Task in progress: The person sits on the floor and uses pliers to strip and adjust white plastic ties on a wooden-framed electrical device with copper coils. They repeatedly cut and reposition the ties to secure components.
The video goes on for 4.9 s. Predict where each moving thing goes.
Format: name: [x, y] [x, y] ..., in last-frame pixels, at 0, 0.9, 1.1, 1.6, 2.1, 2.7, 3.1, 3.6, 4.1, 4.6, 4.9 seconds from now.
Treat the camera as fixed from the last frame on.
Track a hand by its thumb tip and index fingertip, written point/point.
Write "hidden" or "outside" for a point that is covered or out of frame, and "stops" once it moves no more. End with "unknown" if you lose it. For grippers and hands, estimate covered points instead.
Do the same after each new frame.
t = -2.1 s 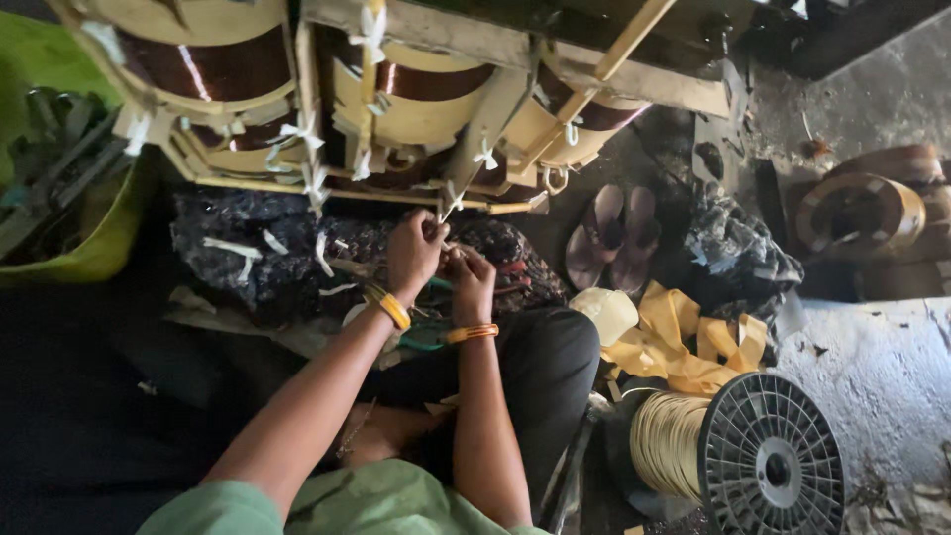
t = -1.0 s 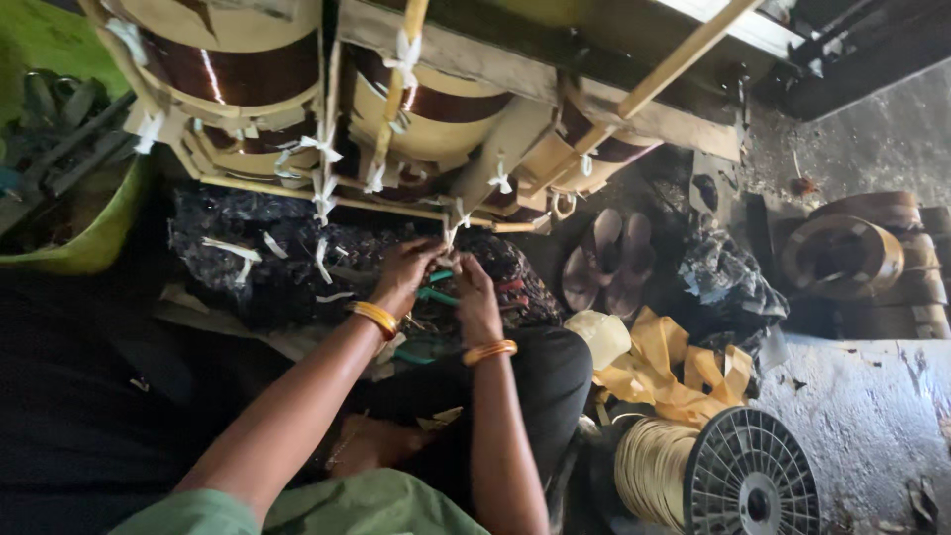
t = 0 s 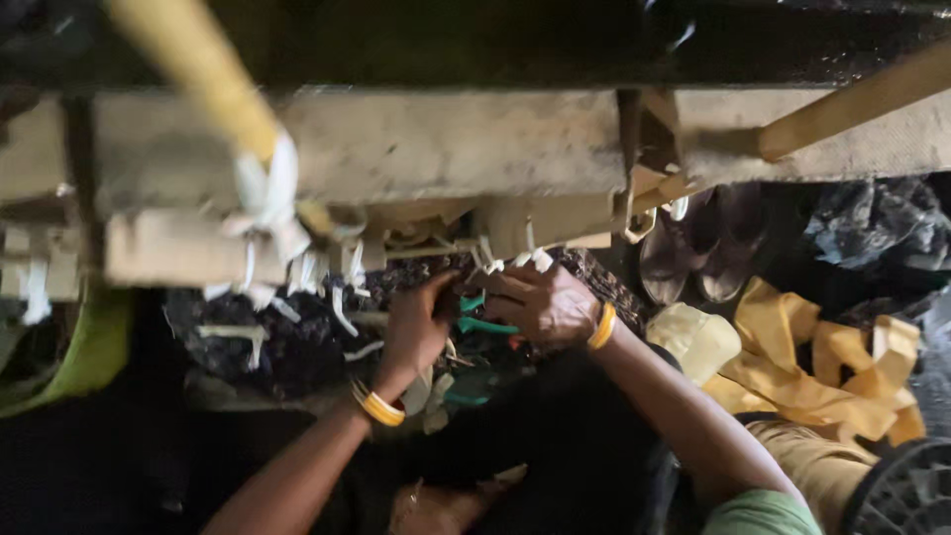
green-handled pliers: [478, 317] [478, 317] [478, 317] [478, 317] [478, 317] [478, 317] [478, 317] [478, 317] [478, 317] [484, 306] [561, 298]
white cloth tape strip: [475, 276] [476, 339] [477, 331] [465, 331] [478, 298] [504, 287] [483, 288] [486, 284] [476, 311] [488, 273] [488, 279]
left hand: [455, 299]/[463, 272] [470, 301]/[473, 285] [454, 295]/[455, 281] [457, 308]/[464, 278] [448, 291]/[453, 282] [439, 301]/[457, 277] [467, 296]/[471, 303] [471, 298]/[469, 297] [484, 289]/[470, 276] [489, 281]/[482, 274] [489, 276]/[483, 276]
right hand: [514, 335]/[495, 306] [498, 315]/[480, 294] [497, 307]/[484, 291] [481, 319]/[478, 308] [507, 319]/[500, 302] [527, 326]/[526, 292] [486, 340]/[471, 322] [495, 328]/[478, 304] [509, 343]/[508, 321] [497, 317]/[493, 289] [562, 340]/[557, 305]

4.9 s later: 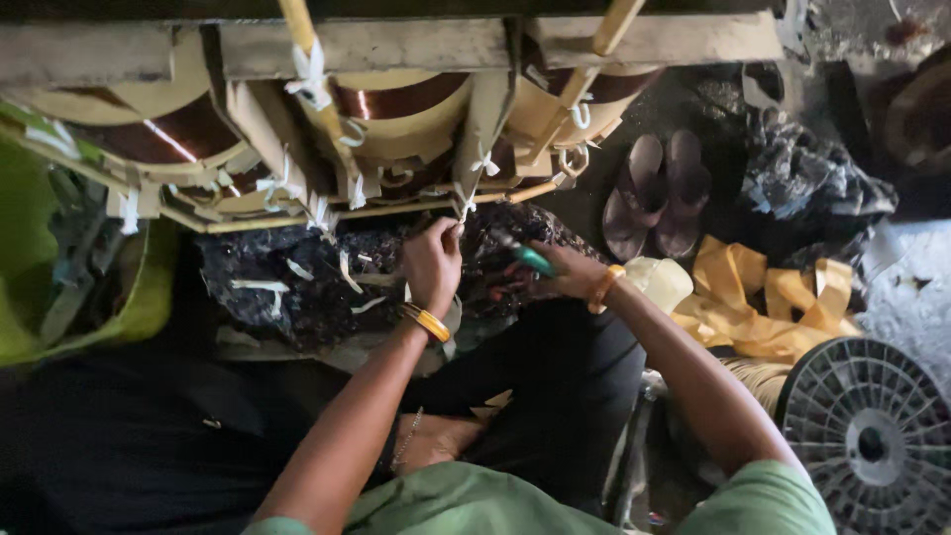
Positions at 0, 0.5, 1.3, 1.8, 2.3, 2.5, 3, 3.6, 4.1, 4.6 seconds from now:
green-handled pliers: [528, 257] [500, 240] [484, 231] [515, 273] stops
white cloth tape strip: [459, 229] [456, 254] [459, 267] [426, 290] [544, 205] [553, 156] [547, 191] [542, 214] [561, 216] [548, 185]
left hand: [459, 225]/[455, 227] [458, 235]/[466, 236] [455, 238]/[458, 248] [432, 280]/[438, 276] [525, 205]/[533, 150] [538, 161]/[543, 123] [535, 223]/[528, 215] [530, 172]/[526, 161] [532, 245]/[531, 236] [526, 213]/[526, 175]
right hand: [528, 286]/[523, 260] [507, 259]/[502, 236] [491, 247]/[480, 218] [454, 289]/[444, 268] [573, 161]/[578, 135] [554, 152]/[550, 135] [547, 199]/[546, 191] [544, 219]/[526, 215] [545, 233]/[536, 232] [551, 196]/[552, 176]

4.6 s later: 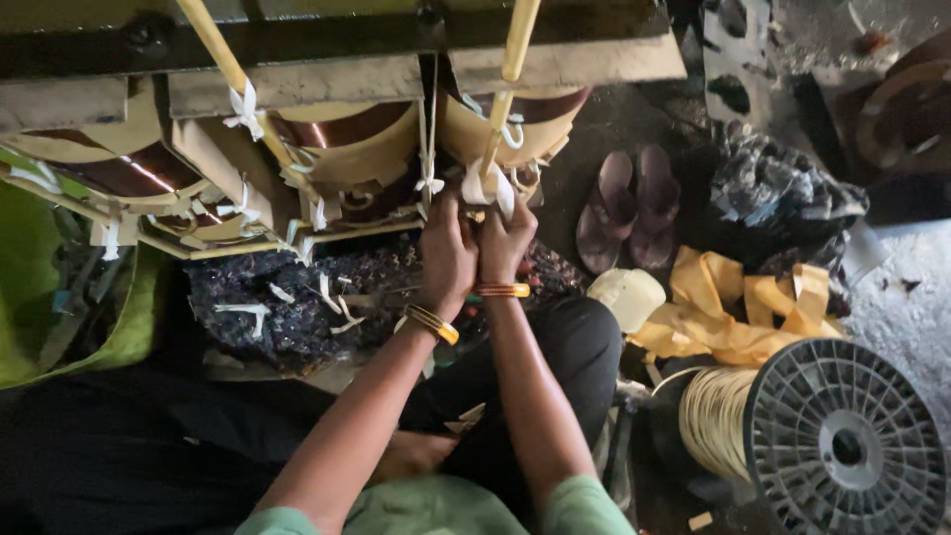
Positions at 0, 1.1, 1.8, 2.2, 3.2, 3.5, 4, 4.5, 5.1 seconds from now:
white cloth tape strip: [487, 190] [485, 231] [476, 205] [477, 206] [474, 189] [453, 199] [457, 225] [465, 197] [474, 213]
left hand: [466, 217]/[461, 181] [482, 229]/[495, 221] [464, 211]/[462, 227] [480, 219]/[480, 217] [451, 228]/[450, 202] [451, 226]/[449, 211] [448, 216]/[444, 189] [457, 208]/[452, 176] [469, 228]/[461, 214]
right hand: [494, 201]/[494, 182] [490, 240]/[498, 227] [490, 208]/[483, 204] [479, 212]/[471, 207] [507, 166]/[498, 179] [476, 199]/[465, 188] [478, 213]/[461, 203] [479, 213]/[465, 206] [492, 222]/[484, 230]

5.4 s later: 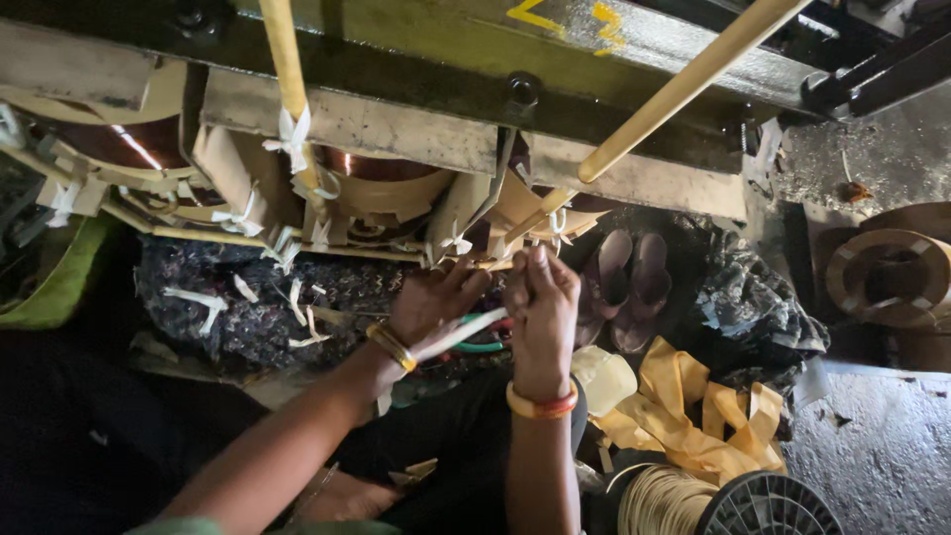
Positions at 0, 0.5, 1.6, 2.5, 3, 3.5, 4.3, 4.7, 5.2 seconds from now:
green-handled pliers: [475, 336] [475, 336] [563, 331] [506, 282] [495, 288] [499, 302] [480, 379] stops
white cloth tape strip: [483, 320] [484, 299] [485, 260] [471, 273] [474, 272] [444, 289] [565, 378] [650, 191] [625, 204]
left hand: [473, 296]/[481, 279] [488, 284]/[478, 261] [480, 270]/[495, 285] [476, 266]/[476, 288] [466, 269]/[471, 288] [445, 273]/[452, 291] [474, 256]/[495, 217] [576, 158]/[579, 150] [536, 261]/[541, 230]
right hand: [541, 253]/[520, 273] [479, 345]/[472, 327] [546, 345]/[546, 330] [505, 298]/[500, 265] [484, 297]/[484, 276] [491, 325]/[487, 312] [719, 239]/[736, 225] [632, 205]/[642, 173] [625, 234]/[643, 219]

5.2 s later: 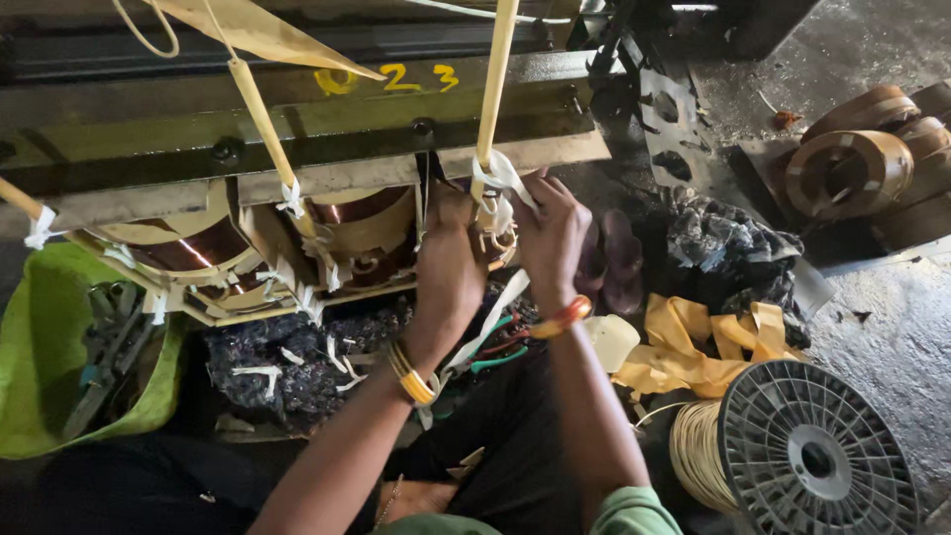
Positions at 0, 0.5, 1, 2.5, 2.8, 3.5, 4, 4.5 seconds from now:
white cloth tape strip: [504, 178] [495, 179] [492, 182] [480, 190] [471, 191] [483, 184] [474, 188] [482, 265]
left hand: [470, 238]/[464, 216] [466, 188]/[458, 175] [460, 185]/[457, 192] [484, 208]/[486, 212] [476, 207]/[477, 200] [474, 231]/[469, 206] [481, 243]/[461, 216] [459, 216]/[440, 190]
right hand: [508, 194]/[515, 181] [491, 194]/[505, 184] [488, 205]/[499, 181] [475, 204]/[466, 196] [483, 191]/[467, 189] [538, 142]/[523, 168] [486, 186]/[478, 182] [500, 209]/[473, 204]

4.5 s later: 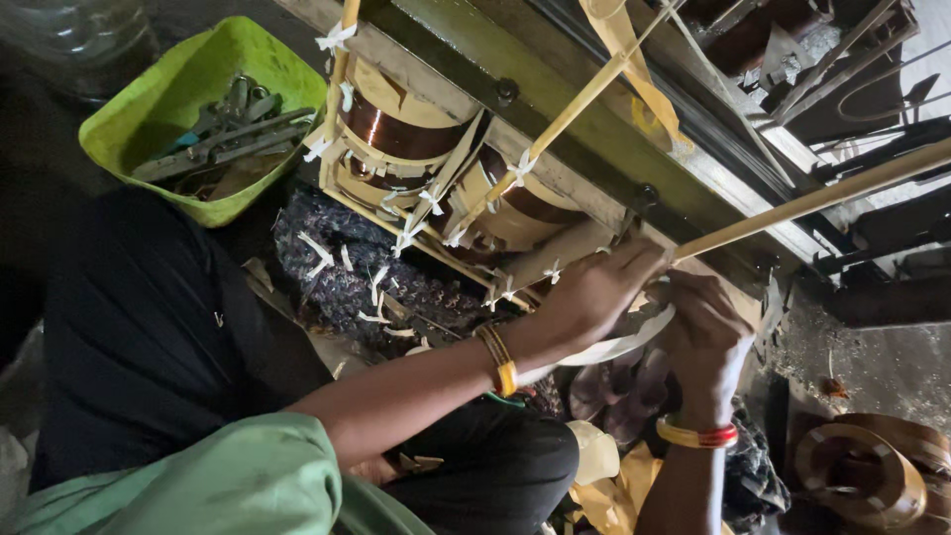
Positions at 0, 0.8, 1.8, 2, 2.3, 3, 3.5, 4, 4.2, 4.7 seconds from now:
green-handled pliers: [508, 398] [508, 398] [508, 398] [533, 386] [565, 369] [683, 309] [673, 296] [626, 340] [522, 366] [496, 341]
white cloth tape strip: [632, 336] [658, 311] [650, 281] [654, 278] [651, 276] [662, 282] [657, 275] [530, 338] [431, 342] [418, 323]
left hand: [657, 288]/[665, 259] [665, 294]/[680, 266] [648, 276]/[646, 277] [671, 287]/[657, 283] [668, 284]/[657, 276] [652, 282]/[660, 295] [649, 279]/[657, 293] [593, 282]/[594, 301] [468, 297]/[463, 319] [391, 345]/[397, 326]
right hand: [677, 306]/[664, 285] [691, 281]/[683, 288] [570, 352]/[594, 334] [490, 372]/[501, 353] [489, 376]/[488, 361] [655, 318]/[657, 306] [651, 314]/[658, 299] [592, 351]/[602, 330] [511, 379]/[533, 369] [410, 364]/[440, 332]

